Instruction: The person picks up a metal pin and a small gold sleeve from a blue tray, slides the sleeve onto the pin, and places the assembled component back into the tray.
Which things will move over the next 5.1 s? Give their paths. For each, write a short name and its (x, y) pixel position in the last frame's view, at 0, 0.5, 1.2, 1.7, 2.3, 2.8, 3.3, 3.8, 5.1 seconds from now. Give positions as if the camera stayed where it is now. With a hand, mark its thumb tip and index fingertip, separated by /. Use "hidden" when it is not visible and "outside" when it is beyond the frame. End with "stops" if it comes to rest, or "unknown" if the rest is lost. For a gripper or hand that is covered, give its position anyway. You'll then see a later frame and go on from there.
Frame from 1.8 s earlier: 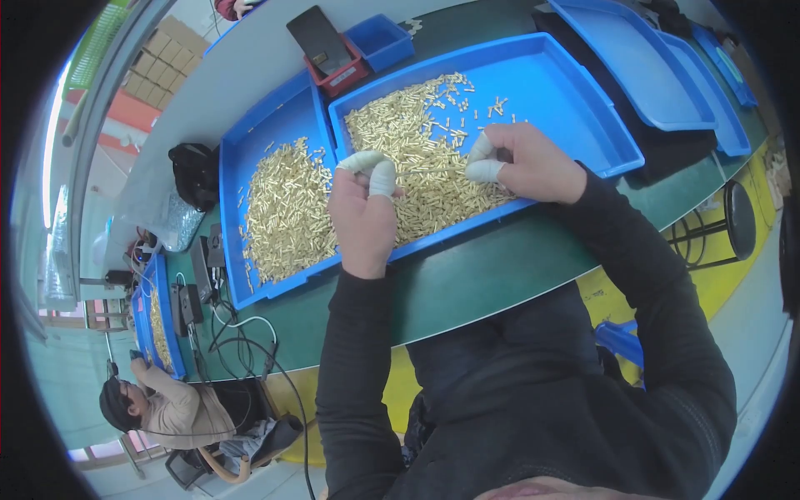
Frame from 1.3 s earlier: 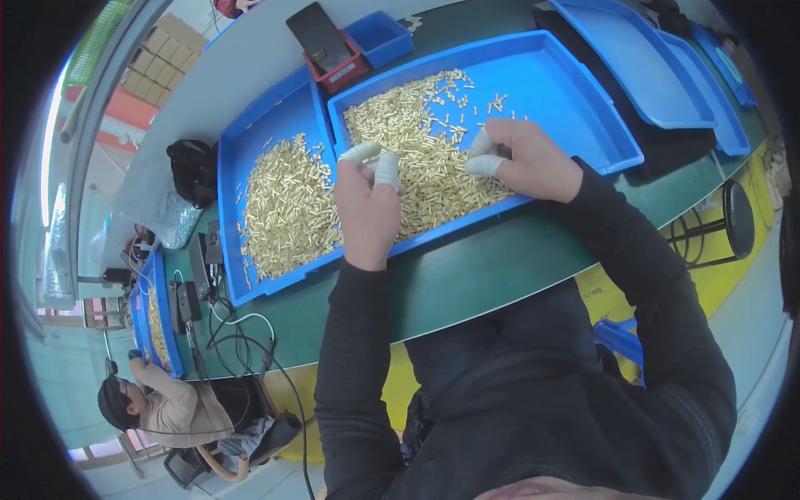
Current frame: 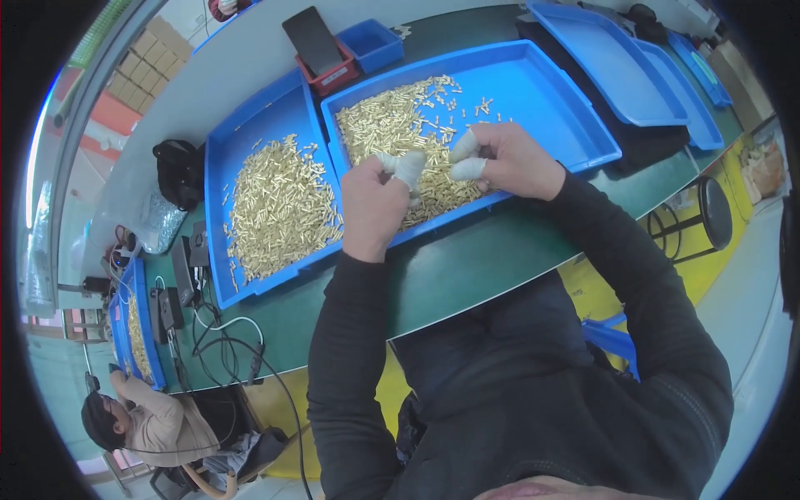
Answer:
thin metal pin: (435, 157) (371, 146) (482, 107) (494, 120) (440, 134) (436, 143) (415, 144) stops
bunch of small gold sleeves: (428, 157) (363, 153) hidden hidden hidden hidden hidden hidden hidden
bunch of small gold sleeves: hidden hidden hidden hidden (398, 150) (397, 149) (386, 145) (381, 145) (393, 144)
left hand: (422, 153)/(408, 180) (361, 171)/(360, 145) (350, 165)/(332, 148) (423, 170)/(426, 178) (388, 144)/(398, 138) (386, 141)/(398, 132) (367, 137)/(378, 128) (366, 138)/(376, 130) (375, 134)/(381, 138)
right hand: (451, 172)/(459, 169) (395, 151)/(395, 160) (495, 113)/(494, 108) (511, 118)/(509, 118) (473, 133)/(475, 142) (460, 144)/(465, 149) (448, 151)/(459, 157) (442, 147)/(450, 151) (451, 145)/(460, 152)

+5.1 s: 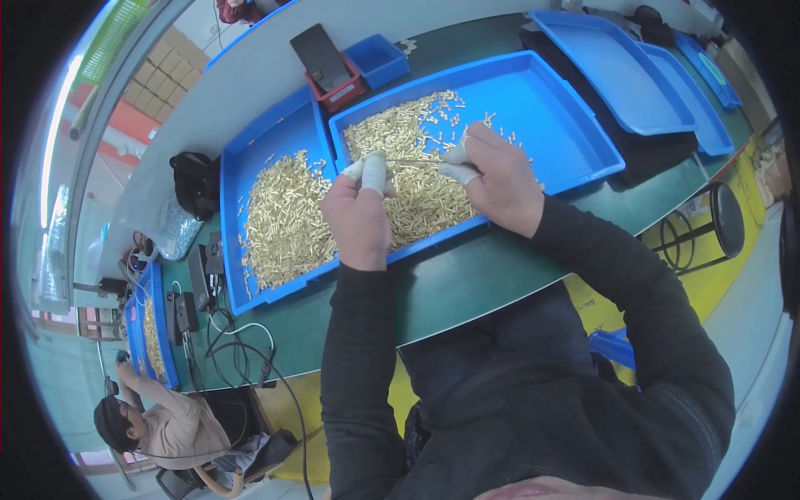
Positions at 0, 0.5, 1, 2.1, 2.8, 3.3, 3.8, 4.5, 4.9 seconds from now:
thin metal pin: (415, 161) (422, 160) (432, 161) (434, 166) (430, 172) (426, 170) (432, 178) (425, 168) (425, 169)
bunch of small gold sleeves: (394, 164) (417, 161) (418, 162) (415, 167) (413, 173) (409, 173) (428, 179) (397, 170) (397, 171)
left hand: (375, 154)/(383, 158) (407, 173)/(412, 160) (400, 176)/(406, 163) (407, 174)/(403, 165) (404, 180)/(397, 170) (401, 169)/(393, 170) (428, 186)/(425, 174) (386, 164)/(383, 159) (386, 163)/(381, 159)
right hand: (449, 163)/(458, 170) (431, 171)/(437, 178) (458, 160)/(462, 164) (467, 168)/(471, 173) (460, 180)/(465, 184) (449, 181)/(460, 184) (441, 180)/(451, 182) (456, 174)/(462, 175) (458, 176)/(464, 175)

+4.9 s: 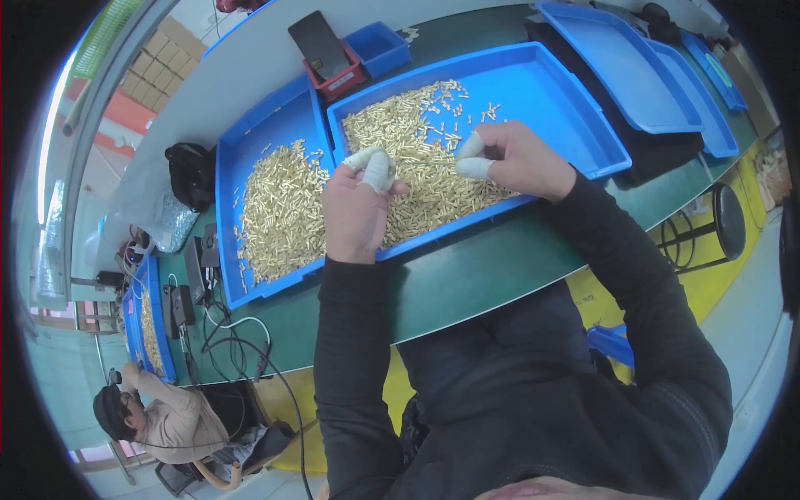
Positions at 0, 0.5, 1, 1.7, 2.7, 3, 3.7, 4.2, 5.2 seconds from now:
thin metal pin: (426, 161) (423, 156) (428, 154) (441, 159) (400, 161) (335, 160) (471, 119) (443, 157) (441, 161)
bunch of small gold sleeves: (398, 162) (404, 156) (411, 153) (429, 161) (388, 165) (334, 164) hidden hidden hidden
left hand: (386, 155)/(381, 151) (386, 154)/(379, 146) (387, 160)/(388, 149) (410, 166)/(410, 164) (405, 175)/(375, 160) (318, 182)/(328, 175) (429, 203)/(412, 199) (392, 169)/(399, 158) (406, 173)/(412, 162)
right hand: (461, 169)/(467, 168) (466, 171)/(469, 175) (462, 163)/(471, 169) (469, 153)/(481, 158) (428, 166)/(418, 156) (362, 159)/(339, 164) (490, 119)/(499, 127) (476, 158)/(480, 163) (465, 162)/(474, 161)

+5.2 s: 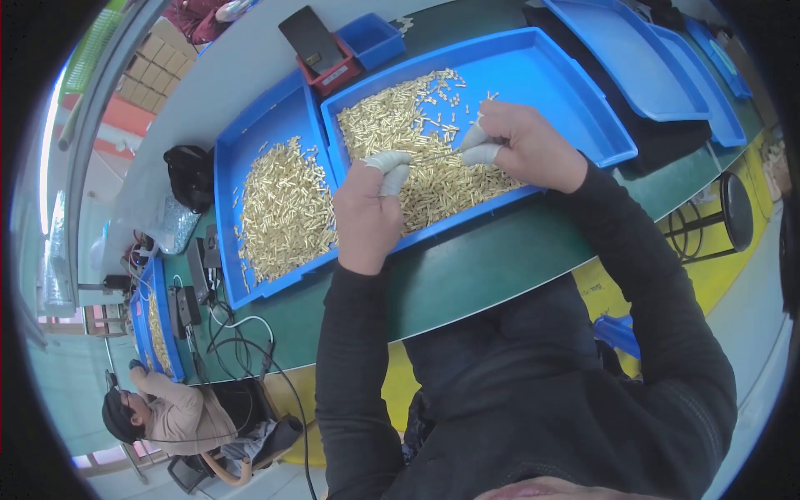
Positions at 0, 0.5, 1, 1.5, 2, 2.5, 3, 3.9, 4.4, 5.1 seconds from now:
thin metal pin: (436, 155) (433, 149) (425, 155) (426, 155) (426, 156) (419, 156) (417, 158) (427, 155) stops
bunch of small gold sleeves: (411, 160) (413, 152) (390, 161) (390, 163) (389, 165) (389, 159) (390, 162) (393, 162) (392, 167) (399, 162)
left hand: (401, 169)/(406, 156) (406, 166)/(406, 146) (372, 156)/(385, 144) (379, 157)/(391, 143) (378, 156)/(391, 143) (374, 153)/(383, 144) (375, 151)/(380, 152) (379, 155)/(390, 156) (372, 152)/(386, 164) (383, 157)/(386, 159)
right hand: (462, 155)/(471, 153) (460, 159)/(465, 165) (453, 162)/(465, 168) (452, 162)/(463, 169) (450, 164)/(463, 170) (449, 161)/(458, 167) (448, 160)/(462, 168) (459, 158)/(467, 165) (458, 168)/(463, 171) (459, 166)/(470, 172)

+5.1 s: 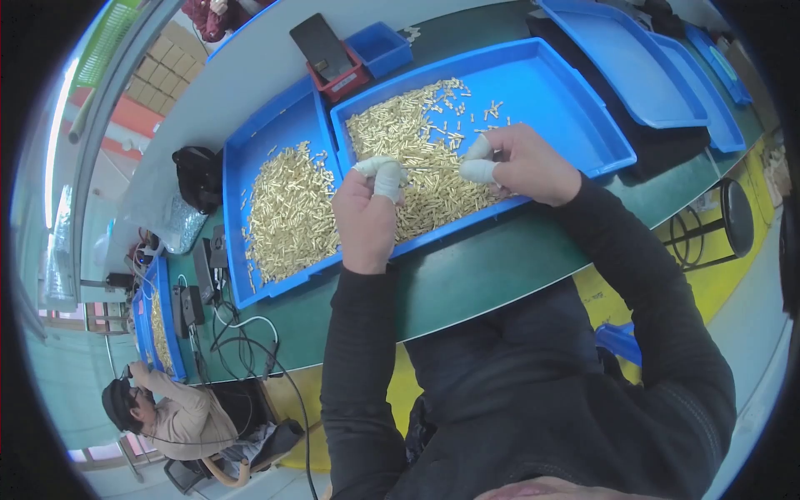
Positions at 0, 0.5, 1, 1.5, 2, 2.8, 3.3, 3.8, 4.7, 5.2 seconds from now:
thin metal pin: (432, 162) (437, 172) (424, 175) (425, 170) (440, 176) (454, 120) (482, 132) (451, 152) (447, 158) (447, 161)
bunch of small gold sleeves: (408, 166) (430, 173) (397, 175) (400, 170) (433, 177) hidden hidden hidden hidden hidden
left hand: (392, 162)/(394, 163) (422, 166)/(417, 169) (378, 155)/(384, 153) (376, 158)/(379, 154) (419, 171)/(411, 174) (302, 191)/(289, 179) (437, 189)/(442, 184) (409, 170)/(414, 162) (402, 161)/(406, 158) (397, 155)/(412, 155)
right hand: (464, 171)/(474, 177) (453, 174)/(465, 178) (456, 178)/(467, 181) (459, 173)/(469, 179) (456, 186)/(458, 164) (472, 119)/(485, 125) (503, 132)/(510, 136) (480, 150)/(485, 155) (484, 157)/(488, 163) (479, 164)/(483, 168)

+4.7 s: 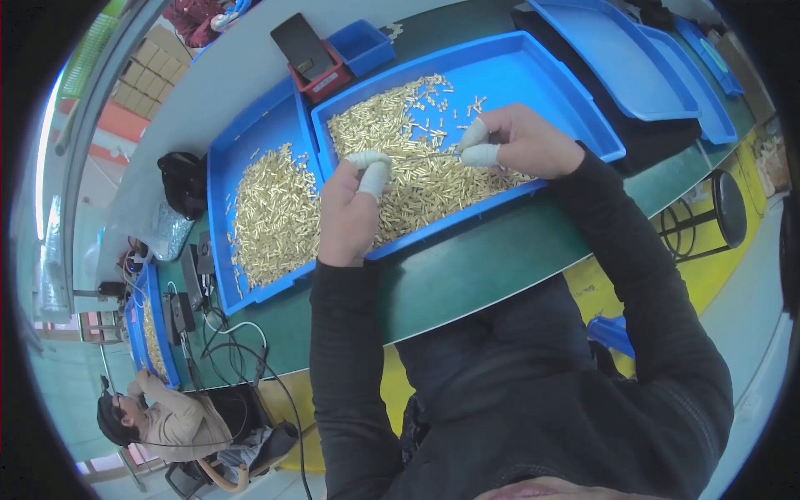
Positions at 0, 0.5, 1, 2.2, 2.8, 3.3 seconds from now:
thin metal pin: (426, 156) (426, 160) (425, 155) (402, 159) (408, 160) (412, 153)
bunch of small gold sleeves: (392, 160) (383, 164) (380, 162) (368, 157) (389, 155) (379, 156)
left hand: (380, 161)/(385, 158) (374, 155)/(390, 154) (372, 155)/(386, 151) (353, 150)/(364, 143) (384, 161)/(389, 152) (364, 160)/(371, 149)
right hand: (464, 155)/(468, 160) (459, 162)/(463, 166) (455, 162)/(463, 166) (433, 178)/(436, 182) (434, 169)/(444, 175) (450, 156)/(455, 164)

